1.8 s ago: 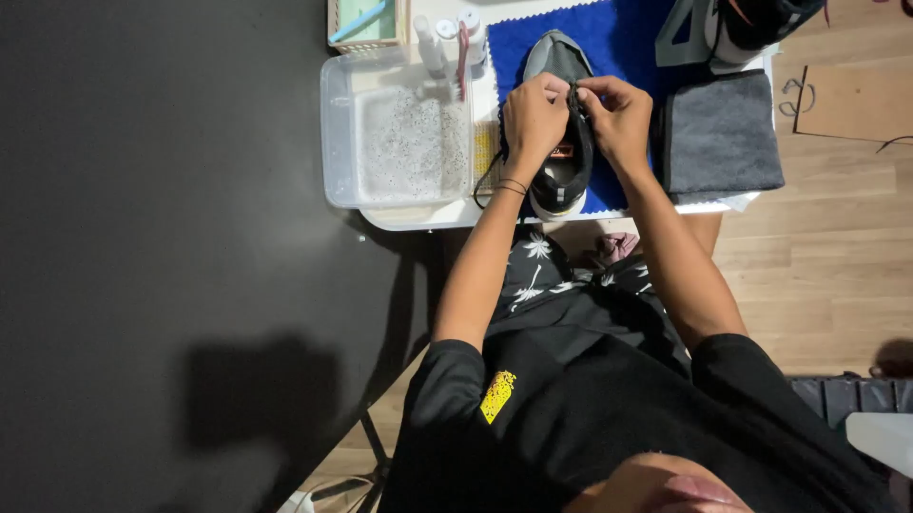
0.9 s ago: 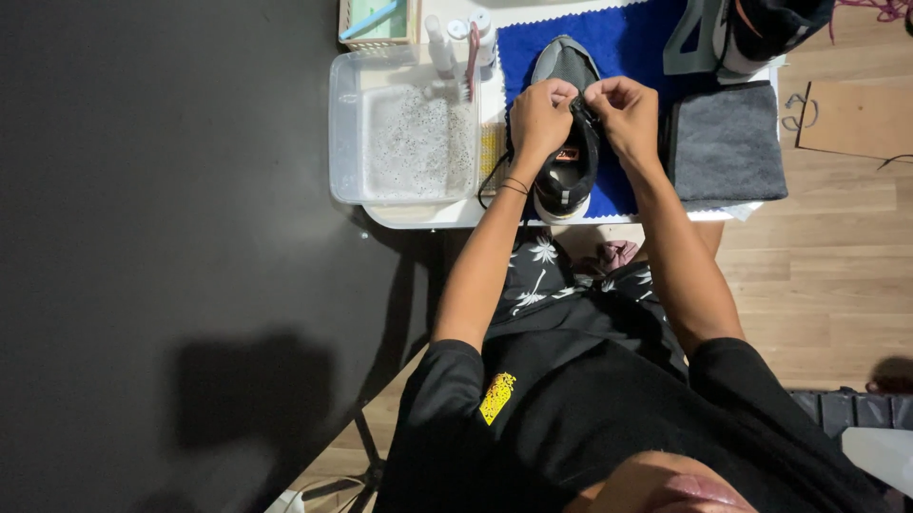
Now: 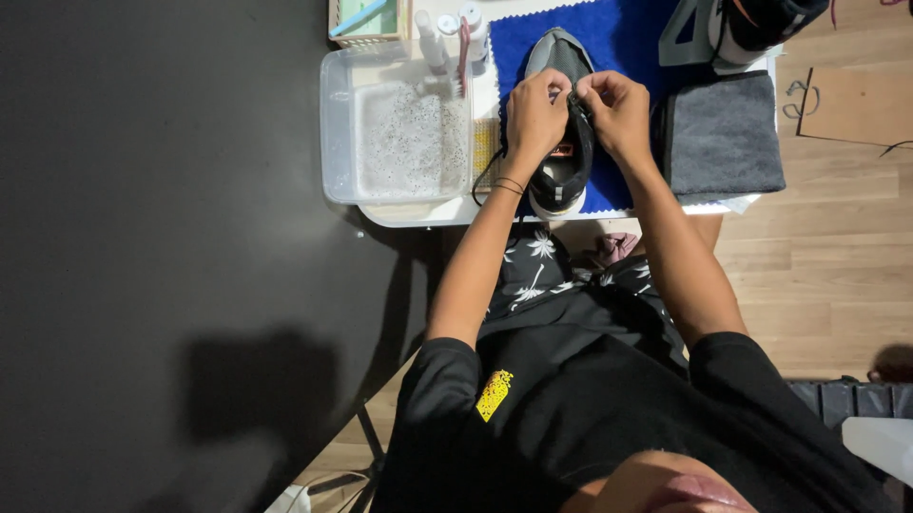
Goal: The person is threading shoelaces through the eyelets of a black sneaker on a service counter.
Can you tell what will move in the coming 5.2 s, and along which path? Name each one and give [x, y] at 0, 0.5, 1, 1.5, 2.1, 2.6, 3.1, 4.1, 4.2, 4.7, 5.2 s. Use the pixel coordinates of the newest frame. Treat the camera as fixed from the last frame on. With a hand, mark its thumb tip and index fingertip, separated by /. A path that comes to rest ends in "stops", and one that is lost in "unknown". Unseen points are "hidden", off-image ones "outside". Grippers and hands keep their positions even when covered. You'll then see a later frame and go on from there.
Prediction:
left hand: [564, 93]/[568, 95] [564, 92]/[571, 90] [567, 89]/[570, 86] [565, 91]/[568, 94] [557, 94]/[570, 78] [557, 95]/[570, 78] [557, 94]/[570, 77] [560, 91]/[570, 71] [562, 91]/[568, 71] [568, 90]/[579, 78] [569, 89]/[580, 85]
right hand: [582, 88]/[576, 93] [580, 80]/[579, 94] [581, 79]/[581, 92] [575, 92]/[576, 93] [582, 86]/[579, 92] [585, 81]/[579, 91] [586, 89]/[589, 90] [575, 89]/[572, 88] [574, 90]/[572, 87] [592, 78]/[597, 83] [578, 83]/[576, 84]

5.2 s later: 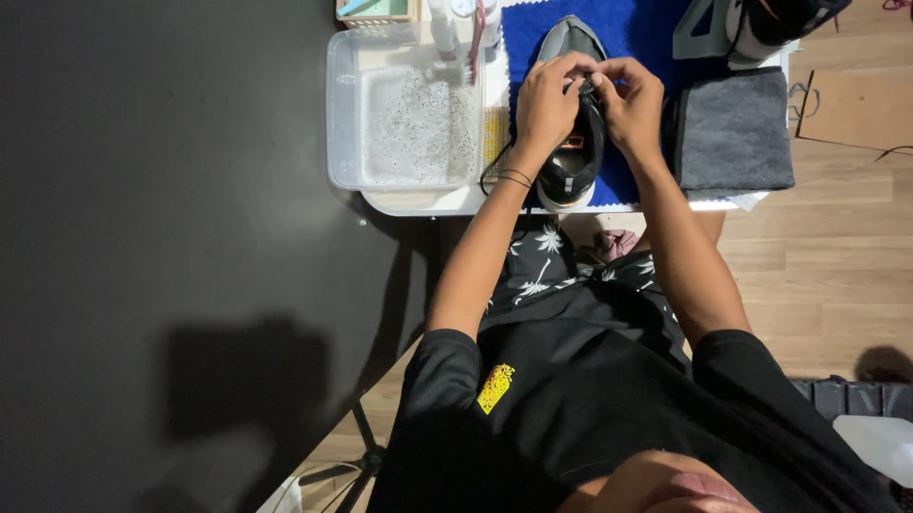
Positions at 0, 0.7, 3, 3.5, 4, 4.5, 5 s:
black shoelace: [591, 80] [588, 80] [625, 83] [622, 75] [630, 104] [619, 101] [609, 93]
left hand: [583, 78]/[595, 73] [567, 69]/[589, 59] [601, 80]/[591, 84] [593, 67]/[592, 67] [583, 127]/[561, 98] [566, 131]/[532, 108] [571, 145]/[543, 121]

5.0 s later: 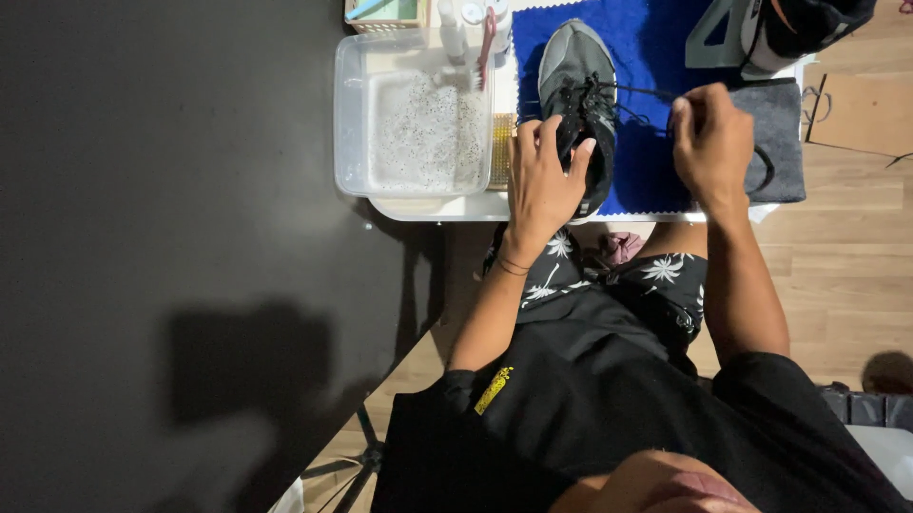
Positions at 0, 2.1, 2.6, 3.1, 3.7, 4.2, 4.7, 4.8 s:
black and gray sneaker: [578, 118] [584, 115] [584, 115] [584, 115] [595, 109] [599, 105] stops
black shoelace: [625, 90] [583, 89] [586, 93] [595, 97] [595, 97] [609, 87] [615, 76] [618, 73]
left hand: [587, 143]/[559, 118] [315, 242]/[287, 222] [244, 446]/[264, 455] [559, 199]/[556, 176] [610, 172]/[611, 129] [609, 179]/[619, 140] [618, 175]/[610, 130] [625, 169]/[601, 121]

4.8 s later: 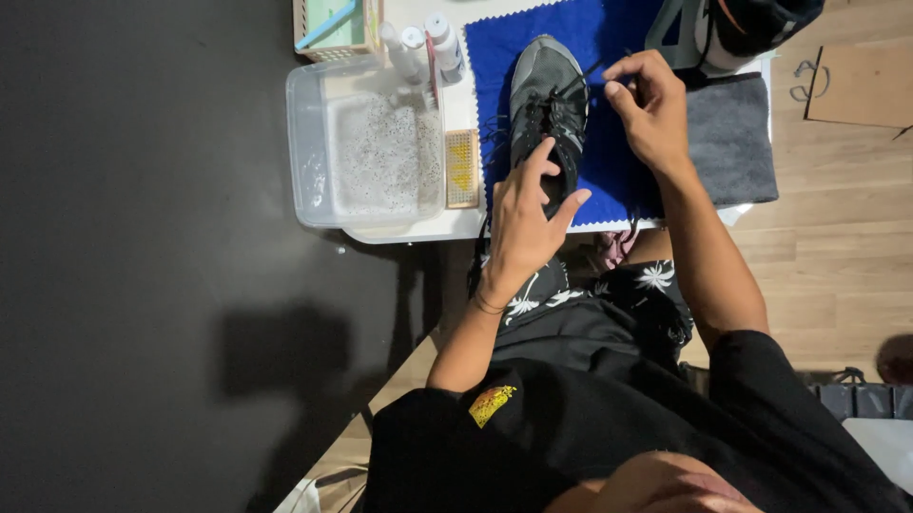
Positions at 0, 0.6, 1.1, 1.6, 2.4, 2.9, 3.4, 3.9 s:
black shoelace: [568, 91] [542, 114] [530, 112] [525, 115] [565, 121] [574, 98] [566, 97] [572, 90]
left hand: [581, 189]/[552, 142] [579, 225]/[599, 231] [513, 253]/[523, 246] [322, 269]/[361, 243] [530, 110]/[551, 86] [562, 91]/[561, 98] [552, 83]/[549, 91] [554, 79]/[561, 65]
right hand: [610, 81]/[609, 79] [700, 353]/[680, 348] [826, 163]/[809, 145] [574, 105]/[581, 76] [588, 89]/[591, 78] [585, 90]/[594, 70] [577, 95]/[585, 71] [599, 89]/[583, 73]

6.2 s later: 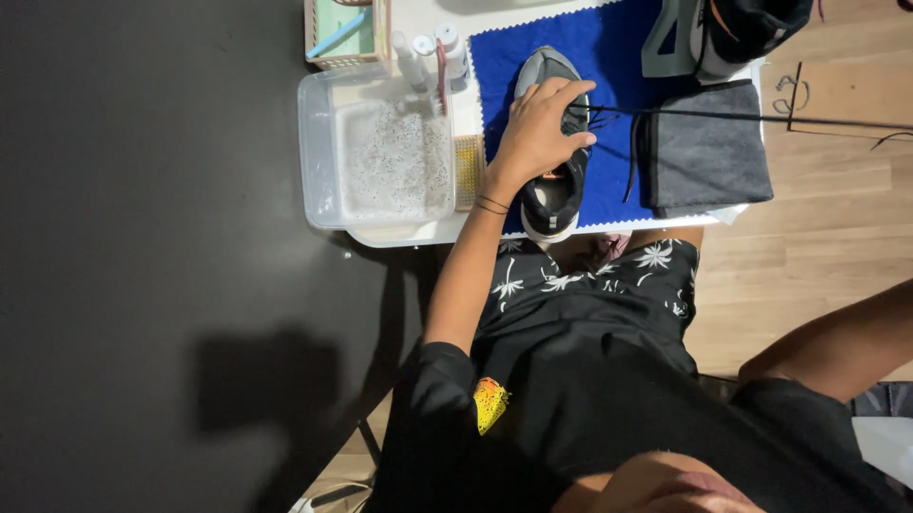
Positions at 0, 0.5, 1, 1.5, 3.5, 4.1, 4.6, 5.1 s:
black and gray sneaker: [552, 144] [553, 143] [552, 145] [546, 149] [581, 155] stops
black shoelace: hidden [606, 112] [587, 117] [555, 122] [536, 155] [599, 134] [591, 130] [590, 121]
left hand: [592, 137]/[593, 86] [577, 106]/[578, 109] [516, 137]/[515, 106] [505, 179]/[489, 155] [465, 274]/[481, 261] [531, 139]/[519, 119] [535, 143]/[538, 136] [534, 141]/[535, 133]

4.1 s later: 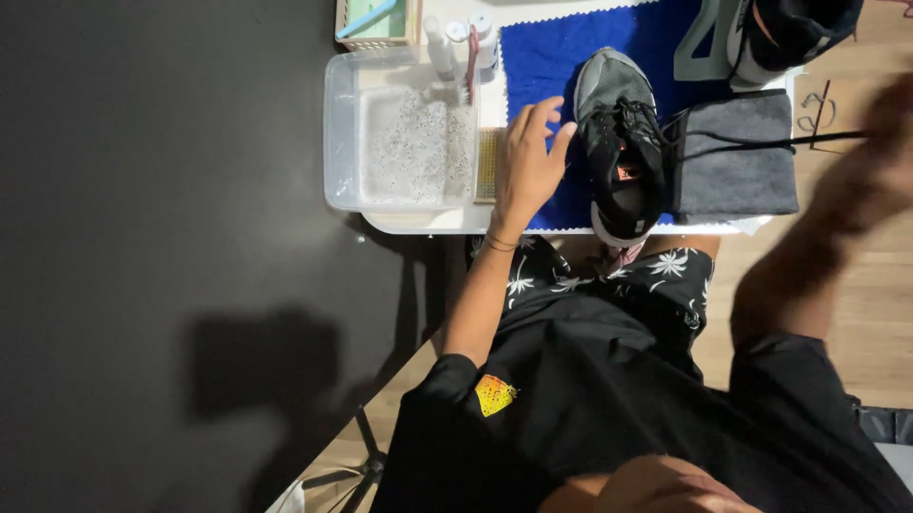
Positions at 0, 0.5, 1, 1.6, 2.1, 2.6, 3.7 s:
black shoelace: [642, 125] [636, 118] [637, 109] [614, 111] [618, 112] [590, 128] [602, 108]
left hand: [572, 125]/[561, 103] [573, 130]/[577, 123] [572, 128]/[575, 120] [564, 135]/[573, 130] [564, 130]/[565, 128] [561, 130]/[561, 118] [569, 130]/[570, 114]

